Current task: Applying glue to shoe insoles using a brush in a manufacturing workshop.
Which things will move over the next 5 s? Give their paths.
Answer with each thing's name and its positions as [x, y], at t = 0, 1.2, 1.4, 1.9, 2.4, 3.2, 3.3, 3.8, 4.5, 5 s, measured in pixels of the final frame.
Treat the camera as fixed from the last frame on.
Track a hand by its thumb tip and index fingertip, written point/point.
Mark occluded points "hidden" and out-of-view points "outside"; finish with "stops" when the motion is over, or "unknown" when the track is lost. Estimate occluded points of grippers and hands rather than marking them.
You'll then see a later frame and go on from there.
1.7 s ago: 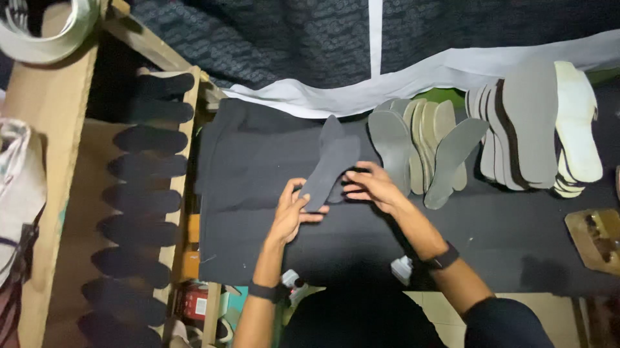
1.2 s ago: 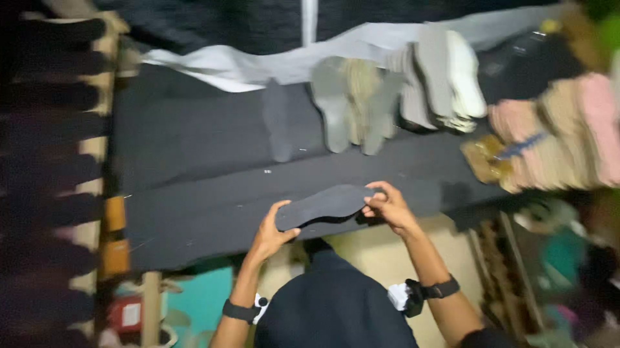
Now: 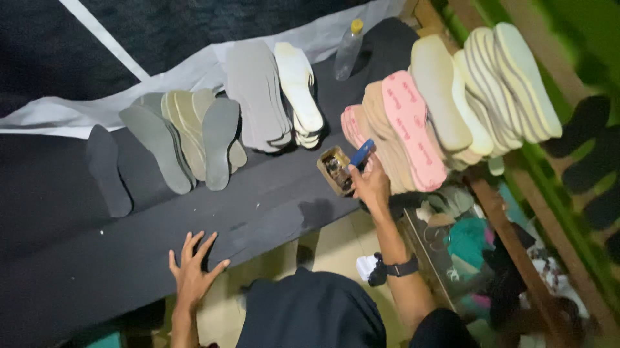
dark grey insole: [254, 237] [247, 235] [244, 237] [247, 241] [242, 240] [241, 240] [238, 245] [238, 246] [232, 249] [238, 247]
blue-handled glue brush: [358, 159] [298, 188] [254, 213] [209, 236] [187, 239] [183, 251] [178, 257] [185, 268] [193, 258] [258, 241]
left hand: [229, 261]/[214, 234] [228, 260]/[212, 239] [222, 262]/[207, 239] [225, 264]/[214, 242] [220, 262]/[209, 241] [218, 264]/[206, 246] [218, 265]/[205, 245] [215, 267]/[202, 248] stops
right hand: [350, 167]/[372, 153] [324, 178]/[326, 178] [292, 201]/[288, 196] [257, 229]/[261, 219] [240, 225]/[246, 218] [227, 231]/[233, 228] [219, 241]/[224, 237] [230, 240]/[237, 238] [228, 235]/[234, 231] [285, 219]/[294, 220]

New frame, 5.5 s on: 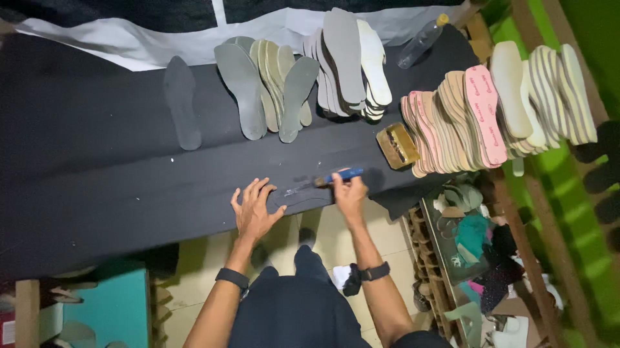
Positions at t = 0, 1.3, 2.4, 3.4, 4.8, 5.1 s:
blue-handled glue brush: [339, 177] [310, 184] [374, 175] [426, 139] [338, 187] [331, 189]
right hand: [336, 174]/[340, 174] [307, 184]/[311, 181] [371, 171]/[376, 172] [423, 135]/[426, 137] [334, 183]/[341, 182] [325, 187]/[330, 185]

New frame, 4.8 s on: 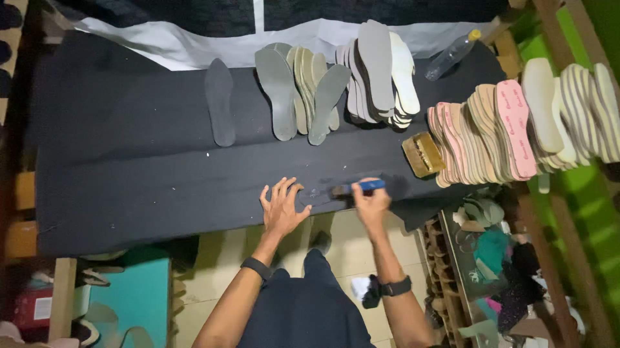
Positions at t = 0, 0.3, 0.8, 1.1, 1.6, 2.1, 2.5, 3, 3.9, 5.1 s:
blue-handled glue brush: [359, 188] [352, 189] [340, 193] [382, 189] [362, 192] [364, 193] [405, 196] [410, 194] [400, 186] [413, 183]
right hand: [356, 184]/[363, 183] [346, 187]/[351, 185] [336, 192]/[342, 190] [377, 186]/[384, 187] [356, 190]/[361, 189] [363, 191]/[368, 190] [402, 192]/[407, 195] [406, 190]/[412, 190] [397, 184]/[402, 182] [408, 179]/[415, 181]

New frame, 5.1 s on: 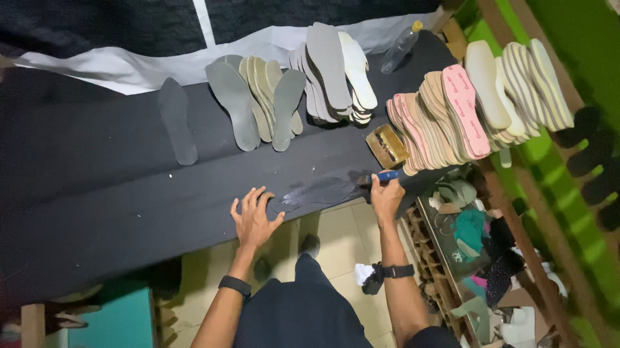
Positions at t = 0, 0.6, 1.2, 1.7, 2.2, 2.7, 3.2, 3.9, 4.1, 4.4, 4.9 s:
dark grey insole: [312, 195] [314, 193] [313, 194] [313, 194] [313, 196] [314, 195] [320, 187] [336, 188] [330, 185] [329, 180] [314, 196]
blue-handled glue brush: [378, 178] [381, 179] [380, 178] [370, 187] [373, 191] [380, 174] [418, 168] [420, 151] [425, 149] [418, 139] [413, 132]
left hand: [283, 214]/[272, 196] [284, 215]/[273, 196] [284, 214]/[273, 196] [285, 214]/[273, 196] [285, 216]/[275, 196] [286, 217]/[273, 199] [289, 188]/[284, 167] [341, 208]/[356, 206] [336, 212]/[345, 209] [353, 220]/[340, 192] [305, 221]/[306, 179]
right hand: [372, 175]/[380, 176] [377, 176]/[383, 177] [375, 176]/[382, 176] [366, 186]/[371, 184] [370, 188]/[373, 188] [378, 173]/[382, 172] [414, 167]/[417, 164] [415, 150]/[419, 146] [420, 148]/[425, 144] [413, 137]/[418, 134] [411, 131]/[417, 129]

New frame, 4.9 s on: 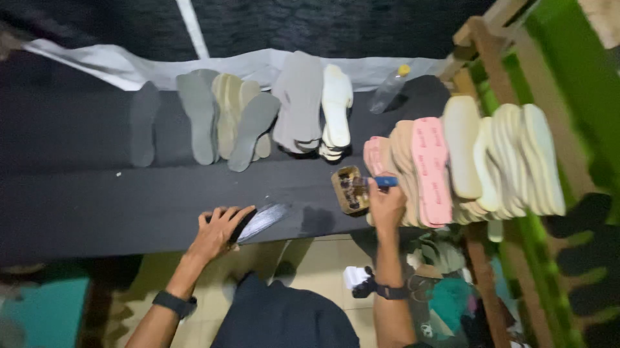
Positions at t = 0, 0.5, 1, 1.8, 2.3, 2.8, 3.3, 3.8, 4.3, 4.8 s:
blue-handled glue brush: [374, 182] [307, 197] [321, 204] [301, 208] [322, 210] [311, 221] [264, 229] [318, 222] [321, 218] [321, 216]
left hand: [237, 250]/[249, 206] [234, 246]/[240, 212] stops
right hand: [371, 181]/[379, 180] [303, 196]/[310, 194] [315, 203]/[321, 200] [297, 206]/[303, 204] [318, 208]/[323, 207] [305, 221]/[310, 217] [261, 230]/[264, 224] [313, 222]/[318, 218] [317, 218]/[321, 214] [314, 216]/[319, 213]

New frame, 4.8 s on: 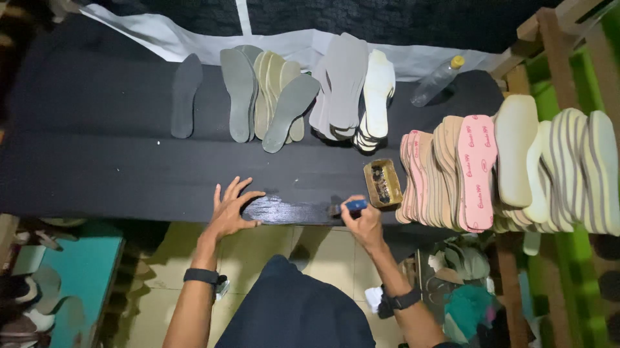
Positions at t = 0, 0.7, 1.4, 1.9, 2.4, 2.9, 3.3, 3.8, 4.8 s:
dark grey insole: [287, 212] [288, 212] [288, 211] [287, 214] [285, 211] [300, 229] [370, 263] outside outside
blue-handled glue brush: [349, 207] [357, 203] [410, 188] [410, 190] [424, 187] [424, 187] [424, 187] hidden hidden
left hand: [259, 229]/[263, 196] [259, 229]/[263, 196] [260, 237]/[261, 194] [260, 236]/[264, 199] [264, 226]/[265, 191] [273, 234]/[296, 200] [335, 250]/[362, 226] outside outside
right hand: [342, 206]/[347, 204] [350, 202]/[356, 200] [402, 185]/[408, 184] [409, 192]/[439, 181] [349, 219]/[369, 195] [313, 264]/[333, 221] [371, 315]/[402, 285] outside outside

